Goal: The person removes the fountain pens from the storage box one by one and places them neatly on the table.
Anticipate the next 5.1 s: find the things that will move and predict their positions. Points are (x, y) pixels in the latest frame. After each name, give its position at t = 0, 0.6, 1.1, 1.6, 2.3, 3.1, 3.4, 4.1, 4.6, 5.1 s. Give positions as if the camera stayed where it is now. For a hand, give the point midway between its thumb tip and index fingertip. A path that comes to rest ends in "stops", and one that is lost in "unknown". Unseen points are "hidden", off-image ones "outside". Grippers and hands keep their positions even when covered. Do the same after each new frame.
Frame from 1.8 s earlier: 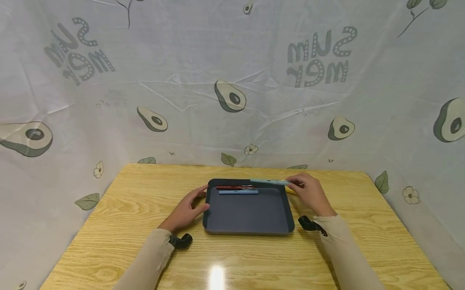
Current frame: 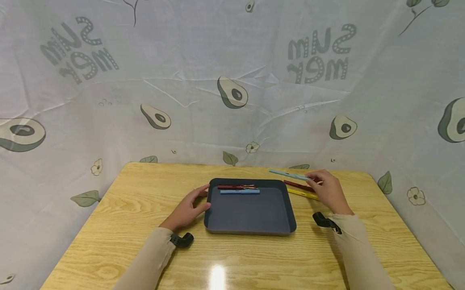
pale teal fountain pen: (289, 175) (296, 181) (302, 188) (302, 191) (302, 192) (300, 187) stops
right hand: (310, 178) (317, 184) (318, 190) (318, 194) (317, 191) (305, 181) (301, 181) (292, 184) (288, 186) (285, 187)

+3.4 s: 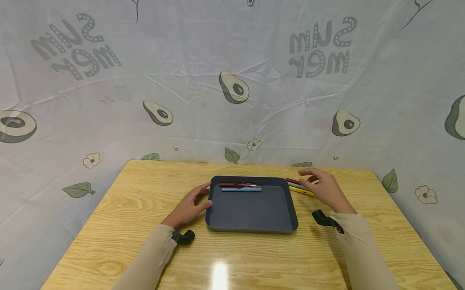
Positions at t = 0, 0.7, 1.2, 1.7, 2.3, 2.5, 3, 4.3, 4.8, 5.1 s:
right hand: (303, 177) (294, 180) (290, 182) (287, 183) (282, 183) (275, 183) (266, 180) (261, 188) stops

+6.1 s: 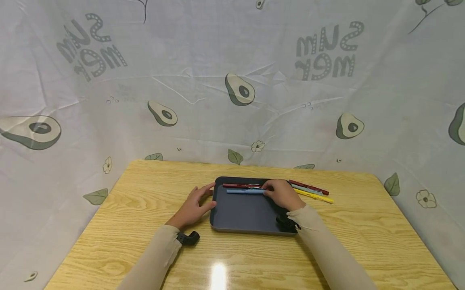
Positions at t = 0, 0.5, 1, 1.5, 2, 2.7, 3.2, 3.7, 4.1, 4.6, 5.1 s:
light blue fountain pen: (246, 191) (249, 189) (256, 185) (264, 184) (266, 185) (273, 182) (275, 180) (280, 178) (283, 178) (294, 174) (305, 175)
right hand: (266, 192) (269, 191) (277, 188) (285, 188) (288, 188) (294, 185) (296, 184) (301, 181) (303, 182) (313, 180) (324, 179)

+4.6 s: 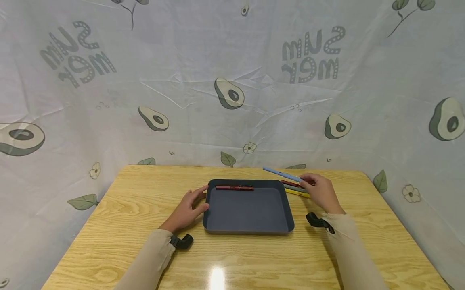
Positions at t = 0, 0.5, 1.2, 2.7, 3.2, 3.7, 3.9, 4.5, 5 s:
light blue fountain pen: (283, 174) (293, 175) (297, 180) (292, 176) stops
right hand: (304, 179) (315, 179) (317, 185) (307, 181) (302, 183) (296, 186) (290, 186) (274, 184) (257, 185)

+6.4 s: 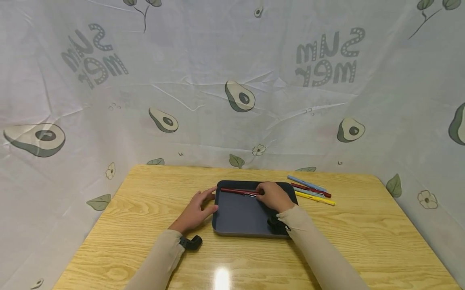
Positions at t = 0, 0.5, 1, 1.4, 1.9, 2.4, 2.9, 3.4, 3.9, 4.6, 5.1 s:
dark red fountain pen: (240, 192) (242, 191) (245, 191) (245, 189) (245, 188) (251, 194) (255, 191) (264, 184) (276, 176) (299, 175) (310, 188)
right hand: (259, 196) (261, 196) (265, 195) (265, 195) (265, 193) (271, 195) (276, 191) (285, 187) (299, 182) (322, 181) (324, 192)

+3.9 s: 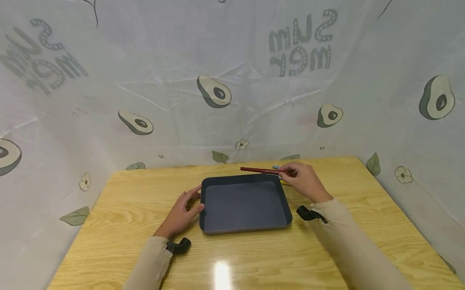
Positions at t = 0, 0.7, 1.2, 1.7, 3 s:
dark red fountain pen: (260, 170) (283, 166) (295, 179) stops
right hand: (283, 174) (305, 171) (308, 181) (307, 186) (306, 178)

